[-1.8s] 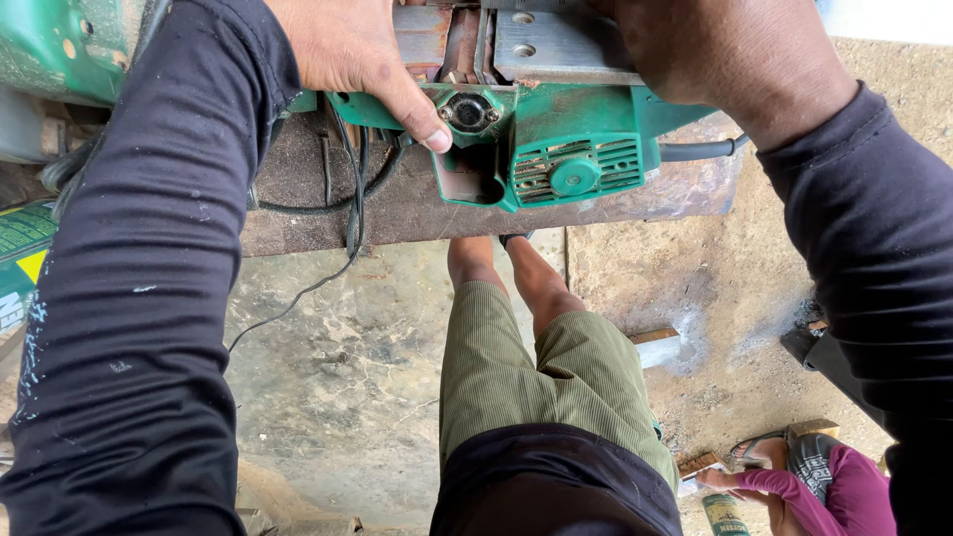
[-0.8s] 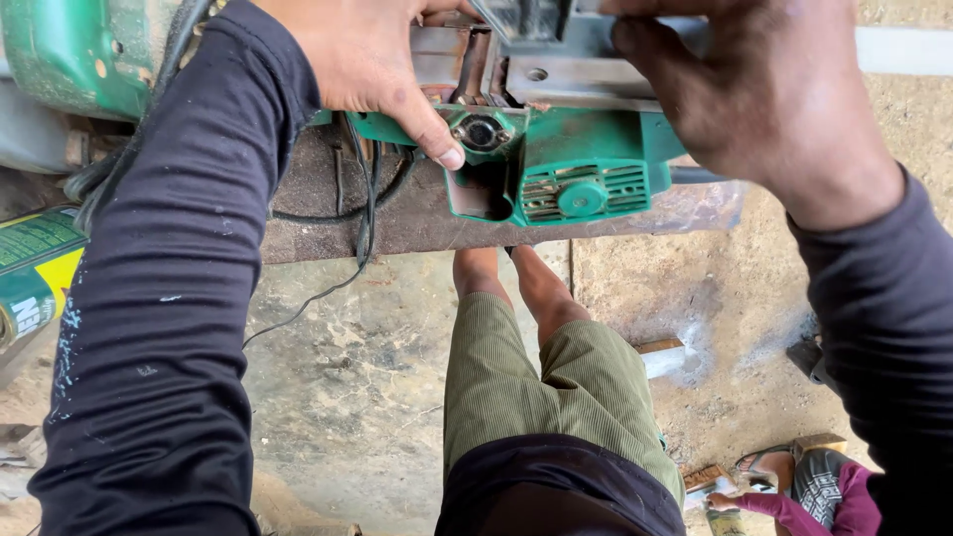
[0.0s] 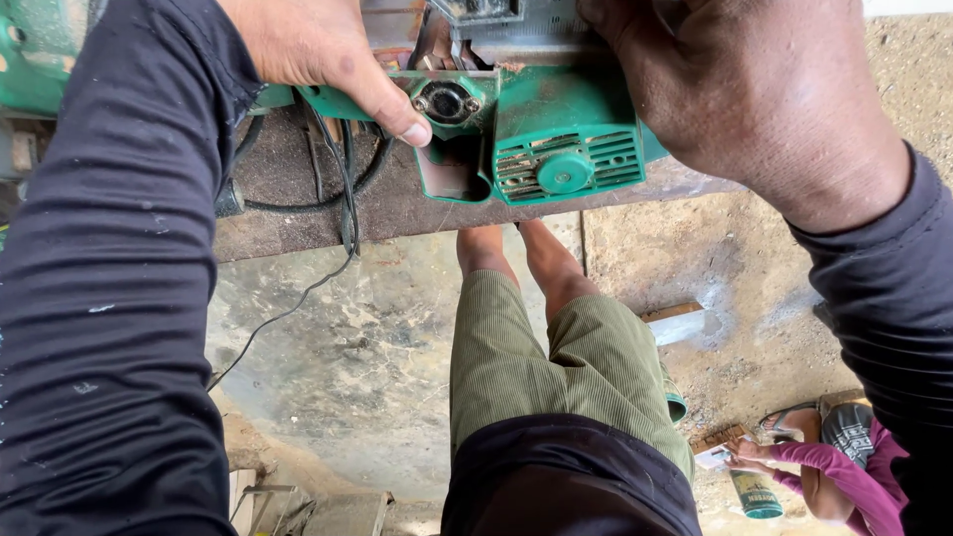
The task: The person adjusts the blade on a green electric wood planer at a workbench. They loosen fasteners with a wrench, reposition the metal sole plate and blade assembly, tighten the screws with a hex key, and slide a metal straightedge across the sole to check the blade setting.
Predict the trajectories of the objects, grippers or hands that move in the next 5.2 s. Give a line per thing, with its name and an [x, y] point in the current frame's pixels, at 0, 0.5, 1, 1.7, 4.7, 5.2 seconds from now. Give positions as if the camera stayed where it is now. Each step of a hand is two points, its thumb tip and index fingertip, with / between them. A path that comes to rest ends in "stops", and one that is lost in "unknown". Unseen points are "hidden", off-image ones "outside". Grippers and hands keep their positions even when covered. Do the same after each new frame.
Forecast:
metal combination square (steel ruler with dark head): [554, 21] [540, 31] outside outside hidden [555, 8]
left hand: [416, 138]/[383, 88] [409, 140]/[366, 113] [433, 159]/outside [439, 166]/outside [399, 182]/[344, 46] unknown
right hand: [634, 23]/[619, 18] [638, 44]/[625, 31] outside outside unknown

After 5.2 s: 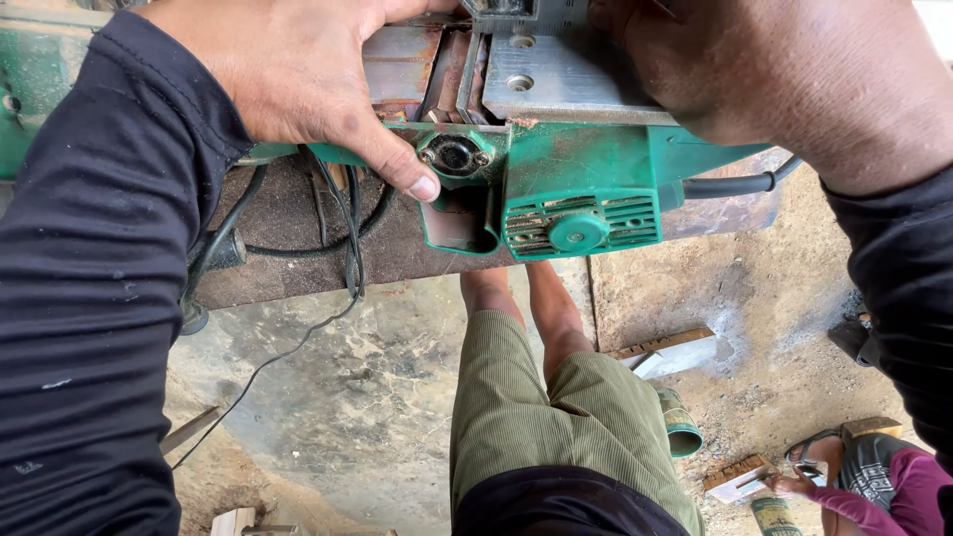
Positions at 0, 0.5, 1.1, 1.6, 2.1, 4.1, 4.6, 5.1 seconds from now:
metal combination square (steel ruler with dark head): [563, 15] [571, 5] [576, 13] [573, 13] [572, 13] [574, 22] [567, 27] [578, 46]
right hand: [620, 32]/[628, 16] [635, 21]/[635, 2] [630, 24]/outside [616, 30]/[616, 7] [625, 16]/[620, 2] [659, 40]/[663, 30] [650, 51]/[646, 30] [648, 58]/[647, 46]

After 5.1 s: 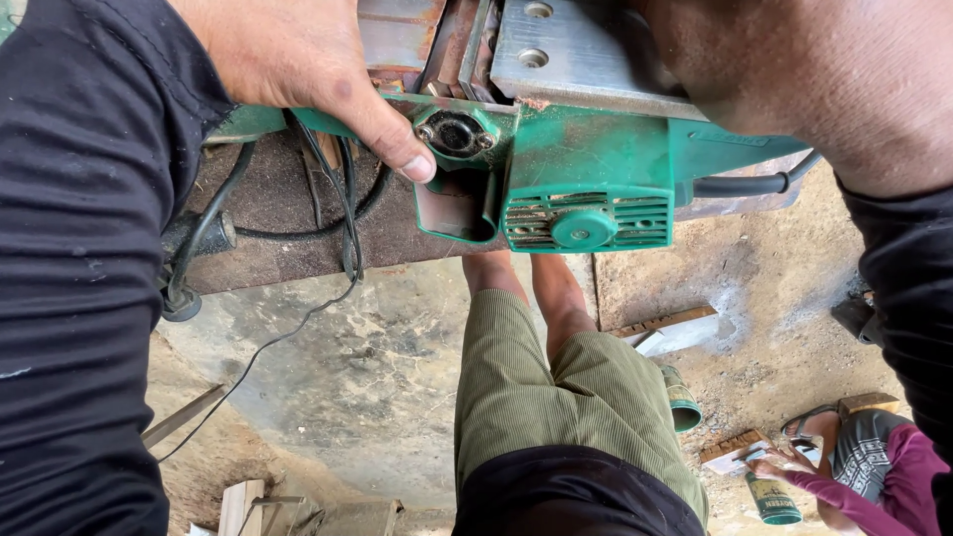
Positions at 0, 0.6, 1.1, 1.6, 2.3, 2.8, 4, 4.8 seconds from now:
metal combination square (steel ruler with dark head): [594, 12] [611, 39] [581, 40] [584, 34] [595, 39] [602, 42] [594, 38] [591, 43]
left hand: [391, 168]/[321, 73] [426, 170]/outside [414, 170]/[423, 45] [416, 164]/[359, 89] [423, 163]/[373, 89] [422, 166]/[401, 94] [423, 173]/[395, 94] [412, 166]/[366, 120]
right hand: [669, 27]/[668, 14] [708, 39]/[676, 34] [641, 39]/[632, 39] [669, 43]/[645, 37] [705, 57]/[653, 40] [700, 59]/[654, 48] [696, 56]/[648, 45] [683, 59]/[640, 54]

